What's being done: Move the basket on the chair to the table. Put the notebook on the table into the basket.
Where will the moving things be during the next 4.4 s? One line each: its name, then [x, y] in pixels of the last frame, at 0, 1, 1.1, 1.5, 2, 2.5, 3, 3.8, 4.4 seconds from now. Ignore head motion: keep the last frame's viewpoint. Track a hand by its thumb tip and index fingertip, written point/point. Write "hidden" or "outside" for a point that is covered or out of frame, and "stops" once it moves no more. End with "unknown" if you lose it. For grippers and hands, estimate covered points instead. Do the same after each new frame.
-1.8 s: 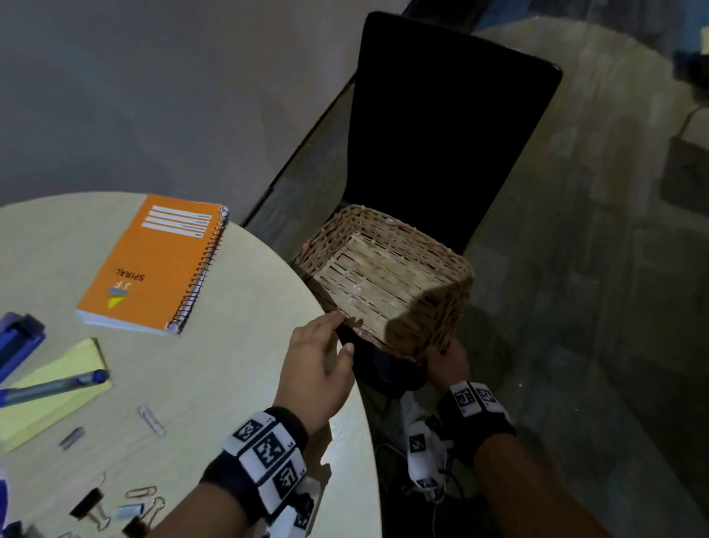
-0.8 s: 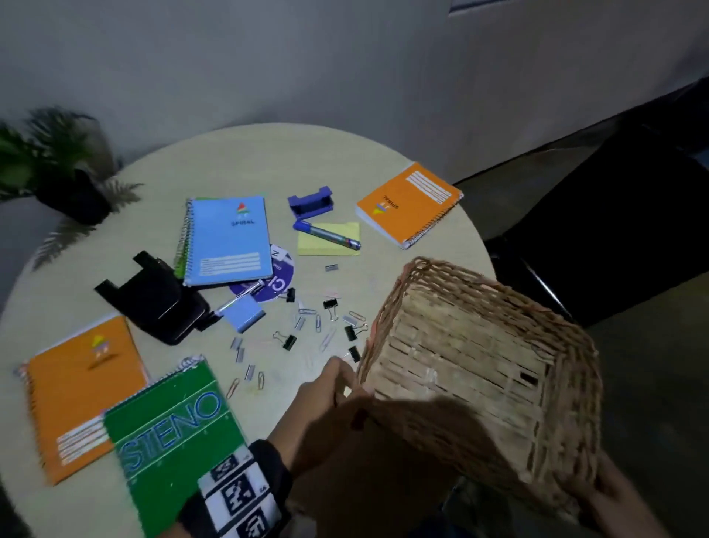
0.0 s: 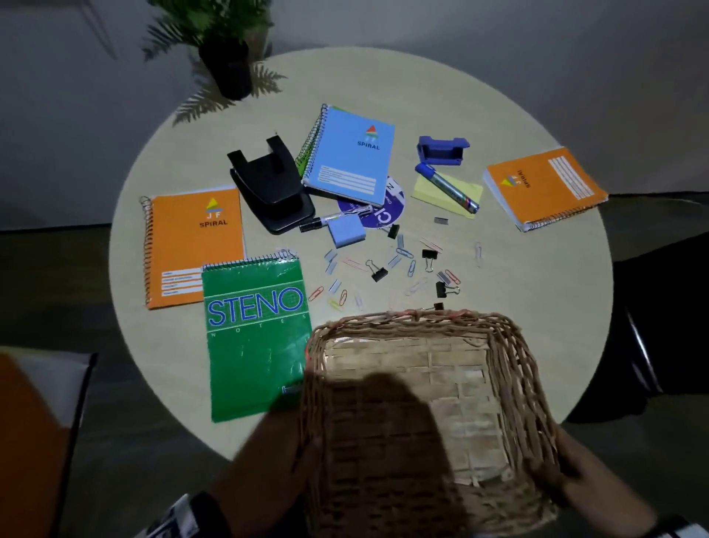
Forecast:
green steno notepad: [257, 333] [246, 324] [238, 328] [218, 297] [387, 408] [381, 404] [361, 436] stops
orange spiral notebook: [194, 244] [194, 244] [194, 244] [194, 244] [194, 244] [194, 244] [200, 246] [399, 355] [381, 384]
right hand: [522, 460]/[518, 408] [261, 343]/[270, 333] [253, 345]/[262, 337] [317, 312]/[320, 327] [434, 412]/[446, 421] [420, 383]/[438, 372] [223, 271]/[223, 271] [426, 355]/[408, 331] [403, 386]/[403, 382]

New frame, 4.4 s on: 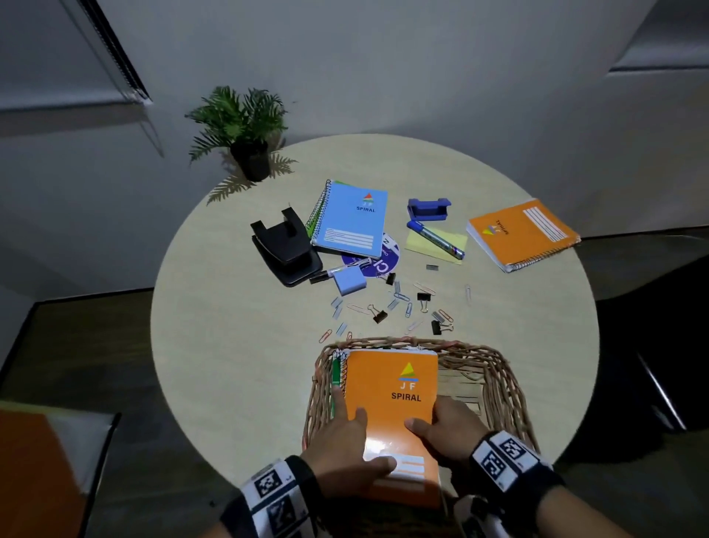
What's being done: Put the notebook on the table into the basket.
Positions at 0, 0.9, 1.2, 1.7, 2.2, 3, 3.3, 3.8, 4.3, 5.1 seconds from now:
orange spiral notebook: [390, 424] [428, 376] stops
orange spiral notebook: [523, 234] [523, 234] [524, 232] [559, 250] [471, 352] [380, 406] [389, 342] stops
blue spiral notebook: [351, 220] [351, 220] [351, 220] [351, 220] [351, 220] [351, 220] [351, 220] [355, 223] [373, 235] [376, 427]
left hand: [397, 462]/[362, 408] [492, 230]/[497, 232] [499, 233]/[489, 238] [511, 244]/[498, 265] [417, 339]/[417, 348] [372, 459]/[347, 414] [337, 201]/[337, 212] [348, 204]/[329, 215] [340, 236]/[345, 230] [371, 463]/[350, 431]
right hand: [406, 417]/[407, 415] [523, 241]/[522, 256] [513, 256]/[532, 254] [560, 280]/[572, 279] [515, 422]/[498, 368] [421, 438]/[440, 443] [400, 213]/[404, 221] [376, 230]/[377, 236] [414, 254]/[415, 243] [420, 444]/[434, 442]

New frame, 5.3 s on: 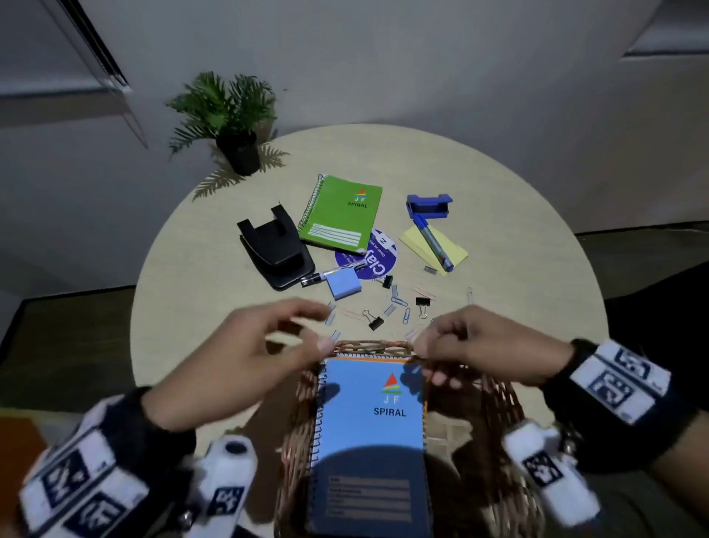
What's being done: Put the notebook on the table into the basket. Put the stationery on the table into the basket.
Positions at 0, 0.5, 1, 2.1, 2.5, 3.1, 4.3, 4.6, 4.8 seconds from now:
light green spiral notebook: [341, 213] [344, 206] [350, 204] [384, 452] [405, 457] stops
yellow sticky note pad: [434, 246] [434, 246] [434, 246] [434, 246] [434, 246] [421, 240] [459, 461] [459, 471] [459, 478]
blue marker: [433, 243] [433, 243] [433, 243] [433, 243] [433, 243] [430, 228] [545, 375] [510, 421] [491, 446]
left hand: [332, 341]/[339, 317] [324, 195]/[324, 196] [324, 205]/[310, 206] [324, 472]/[343, 411] unknown
right hand: [415, 354]/[424, 368] [367, 225]/[372, 228] [363, 224]/[369, 223] [416, 450]/[402, 431] [462, 272]/[466, 269] [432, 246]/[446, 238] [539, 388]/[528, 382] [512, 438]/[512, 418] [495, 461]/[505, 442]

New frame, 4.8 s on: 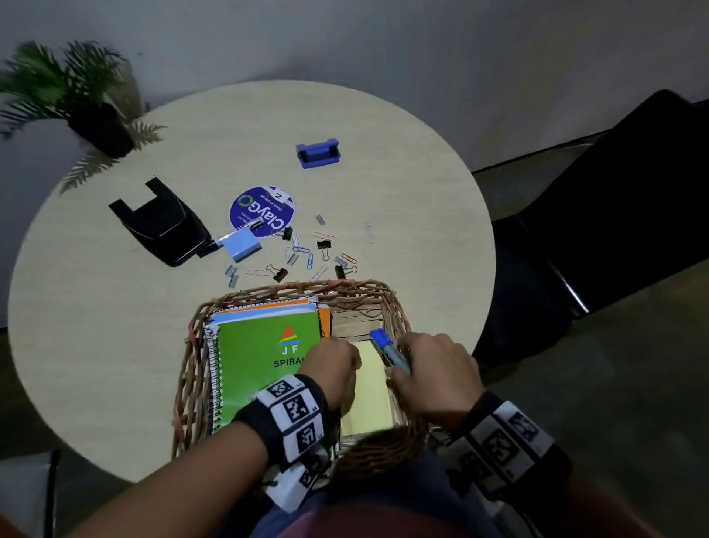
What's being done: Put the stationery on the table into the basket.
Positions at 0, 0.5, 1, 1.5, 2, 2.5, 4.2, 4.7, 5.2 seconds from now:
blue marker: [392, 353] [378, 344] [370, 394] stops
small blue hole punch: [318, 153] [318, 153] [318, 153] [307, 155] [314, 139] [366, 316] [362, 326] stops
light blue eraser block: [241, 244] [241, 244] [241, 244] [241, 244] [241, 244] [241, 244] [232, 227] [372, 307] [393, 385]
black-capped pen: [230, 236] [230, 236] [230, 236] [230, 236] [230, 236] [230, 236] hidden [233, 240] [343, 373]
left hand: [342, 368]/[360, 365] [354, 386]/[351, 363] [300, 298]/[301, 296] [192, 244]/[189, 241] [149, 295]/[147, 291] [179, 266]/[170, 257] [223, 256]/[224, 230] [231, 274]/[235, 255] [355, 413]/[355, 394]
right hand: [384, 360]/[396, 343] [391, 372]/[384, 328] [353, 352]/[368, 326] [313, 153]/[309, 137] [299, 129]/[315, 136] [336, 330]/[346, 302] [226, 225]/[239, 219] [391, 310]/[391, 289] [395, 370]/[407, 375]

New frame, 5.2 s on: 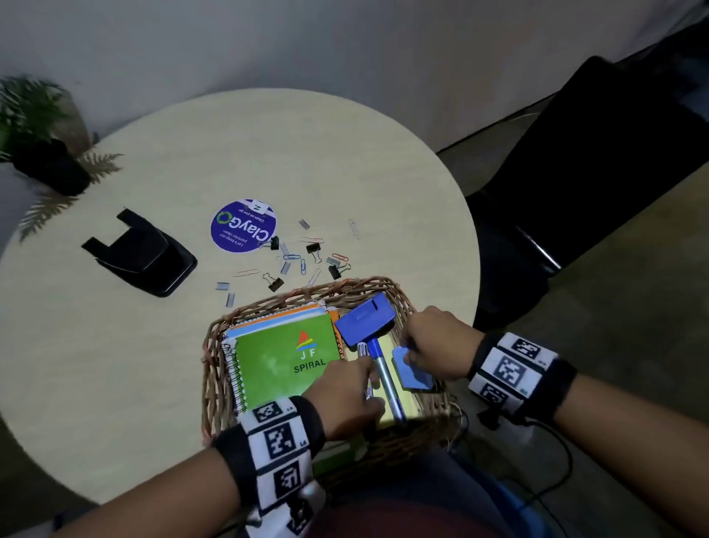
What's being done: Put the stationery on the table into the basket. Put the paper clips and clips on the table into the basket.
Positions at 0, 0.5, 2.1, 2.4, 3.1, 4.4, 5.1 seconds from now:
wicker basket: [325, 377] [325, 377] [61, 429] [112, 419] [106, 412] stops
light blue eraser block: [411, 368] [181, 455] stops
black-capped pen: [364, 366] [379, 411] [147, 440] stops
pale blue paper clip: hidden hidden [284, 326] [284, 326] [284, 330] [193, 412] hidden
left hand: [382, 402]/[377, 384] [369, 373]/[362, 366] unknown
right hand: [410, 354]/[422, 356] [408, 354]/[416, 365] [197, 405]/[213, 373] [215, 448]/[218, 430] [289, 324]/[294, 318] [191, 372]/[197, 381] [343, 299]/[342, 294]

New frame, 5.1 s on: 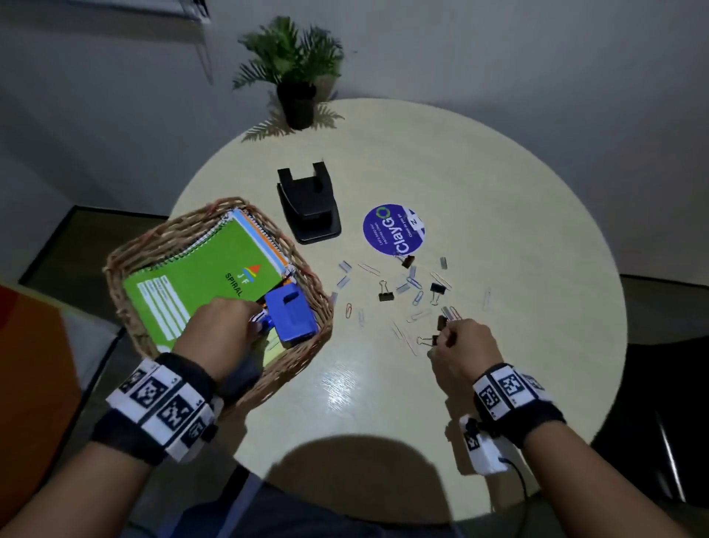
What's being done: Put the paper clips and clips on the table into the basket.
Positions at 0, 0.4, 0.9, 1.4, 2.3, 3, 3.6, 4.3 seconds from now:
black binder clip: [434, 341] [437, 343] [446, 339] [416, 308] [259, 346] stops
left hand: [254, 326]/[259, 319] [391, 345]/[405, 321] [388, 333]/[390, 329] [359, 314]/[360, 318] [363, 301]/[358, 291] [359, 332]/[363, 323] [360, 326]/[373, 301] [206, 350]/[213, 341]
right hand: [436, 354]/[439, 350] [433, 349]/[433, 340] [439, 350]/[434, 347] [413, 311]/[406, 295] [446, 317]/[434, 310] [449, 332]/[439, 330] [433, 339]/[429, 333] [291, 333]/[264, 324]

